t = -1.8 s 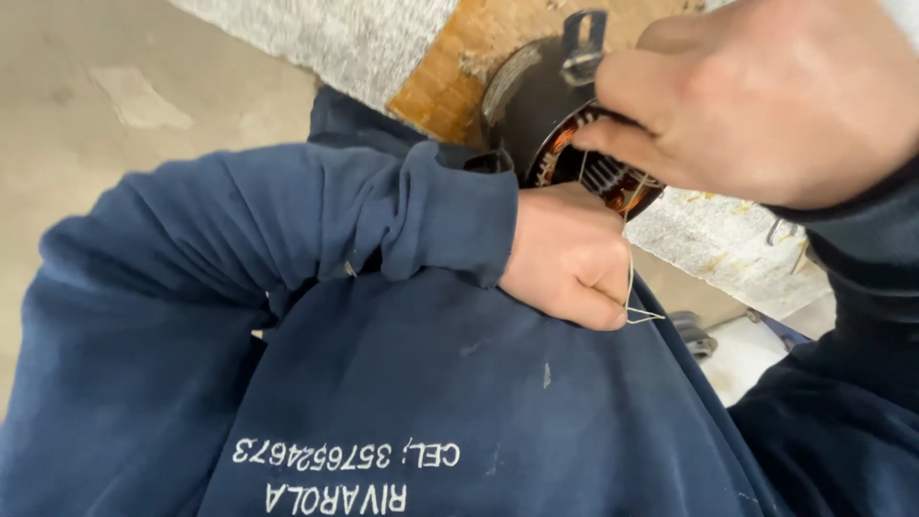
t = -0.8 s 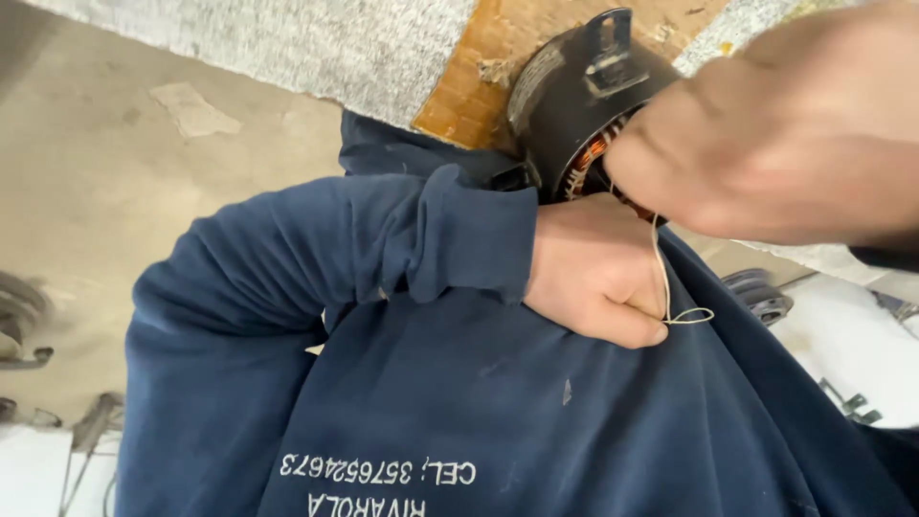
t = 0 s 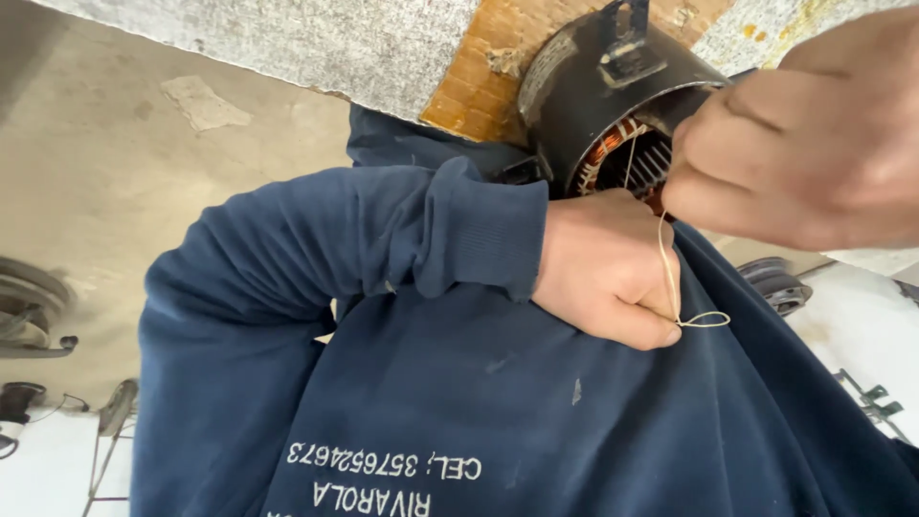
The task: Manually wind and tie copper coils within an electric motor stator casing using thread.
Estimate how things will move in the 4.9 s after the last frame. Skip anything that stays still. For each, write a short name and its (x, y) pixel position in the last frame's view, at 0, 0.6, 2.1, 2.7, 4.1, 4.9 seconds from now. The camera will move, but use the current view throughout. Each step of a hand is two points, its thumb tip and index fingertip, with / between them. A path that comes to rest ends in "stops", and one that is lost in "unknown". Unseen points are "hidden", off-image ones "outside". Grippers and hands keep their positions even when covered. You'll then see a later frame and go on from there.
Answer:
black motor stator with copper coils: (615, 112) (577, 103) (846, 250) (731, 193) (611, 201) (670, 192)
white lacing thread: (668, 270) (646, 283) (780, 237) (858, 179) (693, 19) (693, 96)
flat dark rectangular plate: hidden hidden (758, 161) (759, 187) stops
left hand: (667, 338)/(612, 303) (654, 339)/(595, 315) (797, 288)/(721, 285) outside/(793, 159) (613, 139)/(638, 86) (639, 138)/(665, 64)
right hand: (744, 149)/(721, 145) (647, 167)/(657, 146) (789, 174)/(805, 170) (669, 203)/(693, 203) (778, 153)/(781, 147) (718, 172)/(740, 153)

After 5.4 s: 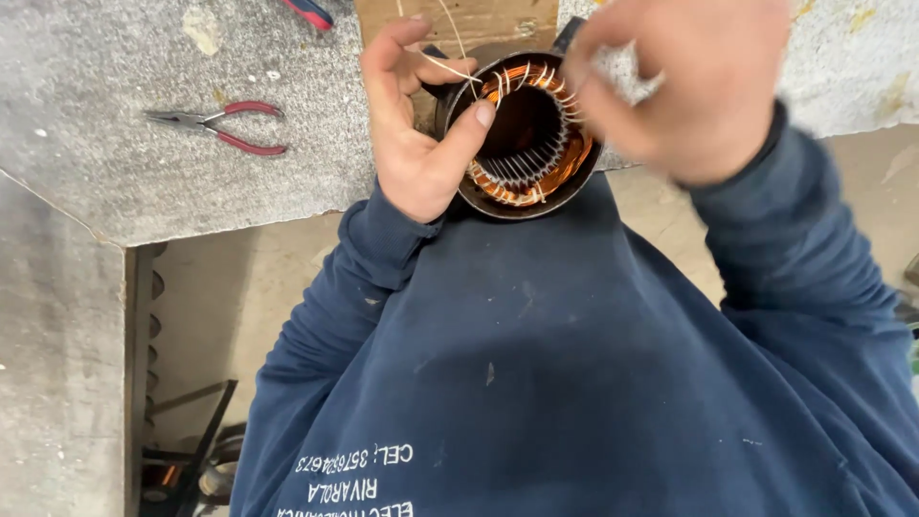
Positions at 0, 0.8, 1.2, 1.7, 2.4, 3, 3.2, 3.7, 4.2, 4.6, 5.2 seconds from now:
black motor stator with copper coils: (517, 132) (510, 127) (513, 121) (513, 128) (511, 125) (508, 126) (503, 121) (505, 126) (500, 122) (481, 117) (499, 89)
white lacing thread: (452, 66) (441, 81) (446, 77) (460, 86) (500, 125) (557, 192) (545, 200) (535, 200) (492, 205) (510, 180) (507, 190)
left hand: (484, 108)/(416, 35) (470, 105)/(396, 28) (468, 104)/(362, 9) (467, 105)/(359, 11) (464, 105)/(396, 25) (460, 105)/(408, 31) (456, 103)/(413, 38) (453, 104)/(439, 47) (449, 83)/(458, 33) (506, 190)/(510, 145) (528, 263)/(504, 248)

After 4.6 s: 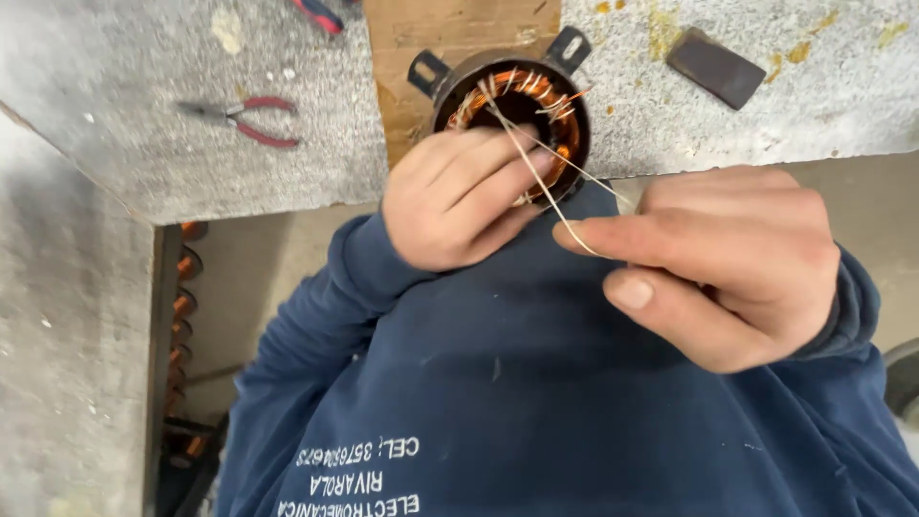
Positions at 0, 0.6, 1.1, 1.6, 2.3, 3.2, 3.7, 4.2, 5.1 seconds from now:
black motor stator with copper coils: (510, 126) (532, 101) (532, 106) (525, 112) (525, 95) (522, 113) (509, 139) (524, 160) (516, 156)
white lacing thread: (543, 187) (530, 197) (508, 195) (477, 205) (509, 140) (573, 181) (396, 61) (467, 57) (445, 60)
left hand: (525, 198)/(537, 155) (548, 268)/(528, 251) (526, 273)/(472, 256) (498, 255)/(490, 253) (527, 181)/(519, 149) (538, 180)/(505, 183) (485, 129)/(481, 121) (494, 90)/(472, 96) (487, 97)/(465, 104)
right hand: (612, 271)/(585, 229) (504, 201)/(481, 144) (515, 214)/(535, 195) (515, 220)/(557, 205) (525, 201)/(562, 199) (655, 160)/(621, 169) (527, 119)/(527, 102) (527, 114)/(514, 117) (521, 120)/(520, 120)

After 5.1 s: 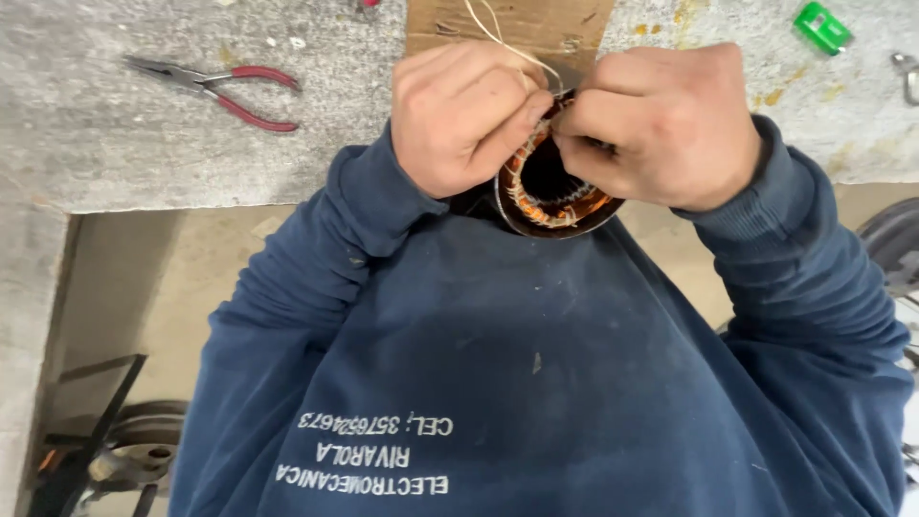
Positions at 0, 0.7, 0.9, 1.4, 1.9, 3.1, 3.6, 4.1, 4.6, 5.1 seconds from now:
black motor stator with copper coils: (560, 158) (555, 162) (557, 184) (539, 148) (549, 138) (548, 146) (561, 155) (543, 144) (612, 138) (583, 140)
white lacing thread: (510, 50) (559, 12) (544, 63) (514, 4) (485, 17) (472, 17) (475, 10) (506, 67) (613, 161) (604, 179)
left hand: (545, 95)/(522, 98) (536, 82)/(517, 85) (522, 82)/(531, 67) (461, 6)/(458, 8) (469, 24)/(479, 14) (471, 30)/(473, 38) (462, 18)/(475, 29) (438, 77)/(445, 90) (516, 55)/(508, 64) (519, 78)/(515, 57)
right hand: (566, 125)/(571, 124) (575, 134)/(547, 104) (582, 155)/(551, 129) (510, 140)/(530, 91) (548, 113)/(564, 100) (528, 170)/(562, 150) (535, 139)/(577, 79) (543, 143)/(571, 135) (624, 304)/(627, 253) (610, 320)/(590, 227)

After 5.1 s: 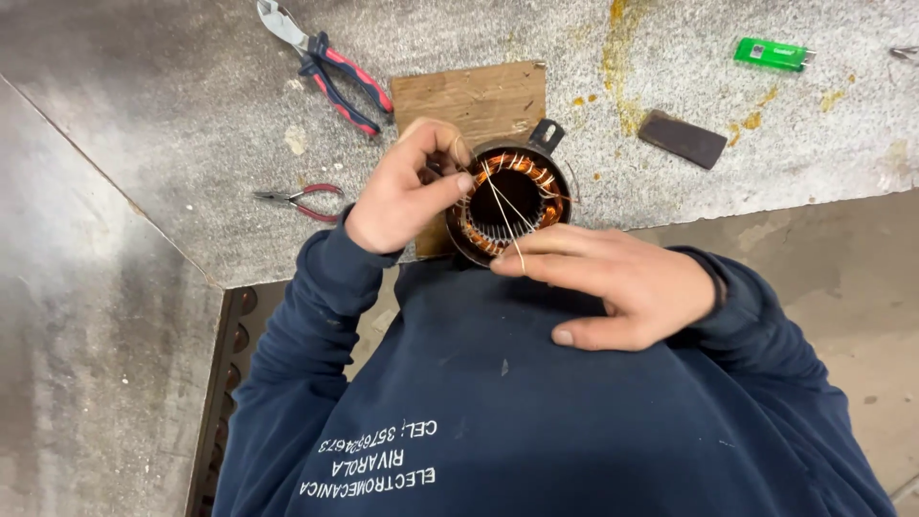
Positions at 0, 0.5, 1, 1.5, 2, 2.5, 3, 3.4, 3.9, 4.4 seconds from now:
black motor stator with copper coils: (507, 201) (509, 202) (504, 196) (509, 187) (509, 182) (499, 188) (502, 185) (486, 186) (481, 190) (488, 193)
white lacing thread: (507, 223) (523, 211) (545, 238) (518, 221) (484, 207) (441, 273) (458, 271) (448, 271) (429, 218) (410, 191)
left hand: (466, 172)/(461, 160) (470, 164)/(470, 150) (466, 159)/(464, 142) (528, 272)/(528, 246) (506, 298)/(485, 290) (489, 294)/(445, 280) (502, 325)/(450, 310) (495, 305)/(451, 304) (435, 276)/(418, 291) (439, 250)/(462, 214)
right hand: (554, 330)/(499, 257) (574, 328)/(522, 250) (672, 406)/(553, 309) (612, 358)/(527, 258) (499, 249)/(486, 222) (502, 272)/(517, 259) (493, 274)/(494, 250) (488, 267)/(499, 253) (489, 257)/(512, 254) (503, 251)/(510, 248)

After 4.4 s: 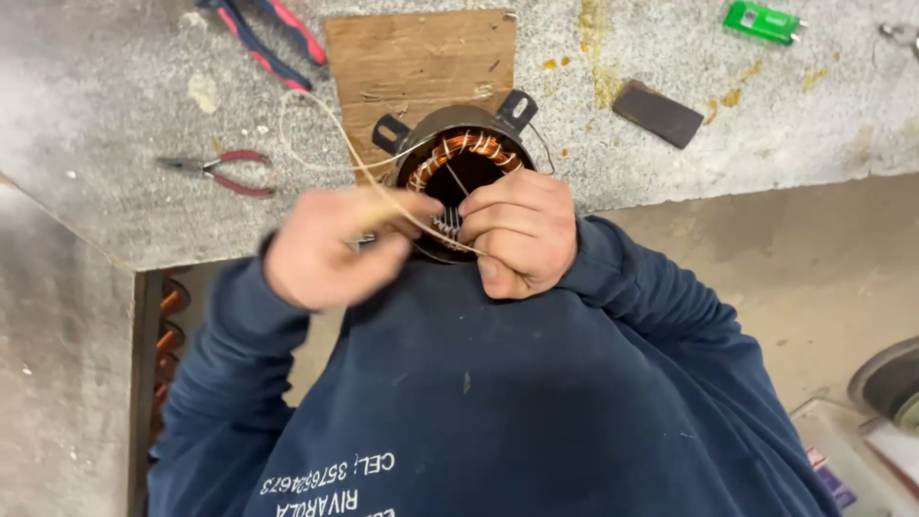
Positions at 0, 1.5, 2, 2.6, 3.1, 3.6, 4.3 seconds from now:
black motor stator with copper coils: (459, 180) (484, 178) (476, 173) (477, 180) (481, 184) (479, 183) (474, 168)
white lacing thread: (366, 172) (453, 174) (455, 176) (455, 191) (444, 195) stops
flat dark rectangular plate: (658, 113) (539, 153) (515, 146) (526, 156) (556, 179) (551, 180) (491, 152)
left hand: (401, 243)/(428, 201) (502, 273)/(467, 268) (508, 274)/(461, 269) (508, 281)/(464, 276) stops
right hand: (476, 249)/(482, 242) (590, 174)/(569, 148) (563, 161)/(550, 134) (536, 188)/(534, 157) (578, 182)/(540, 141) (584, 177)/(521, 145) (477, 157)/(535, 166)

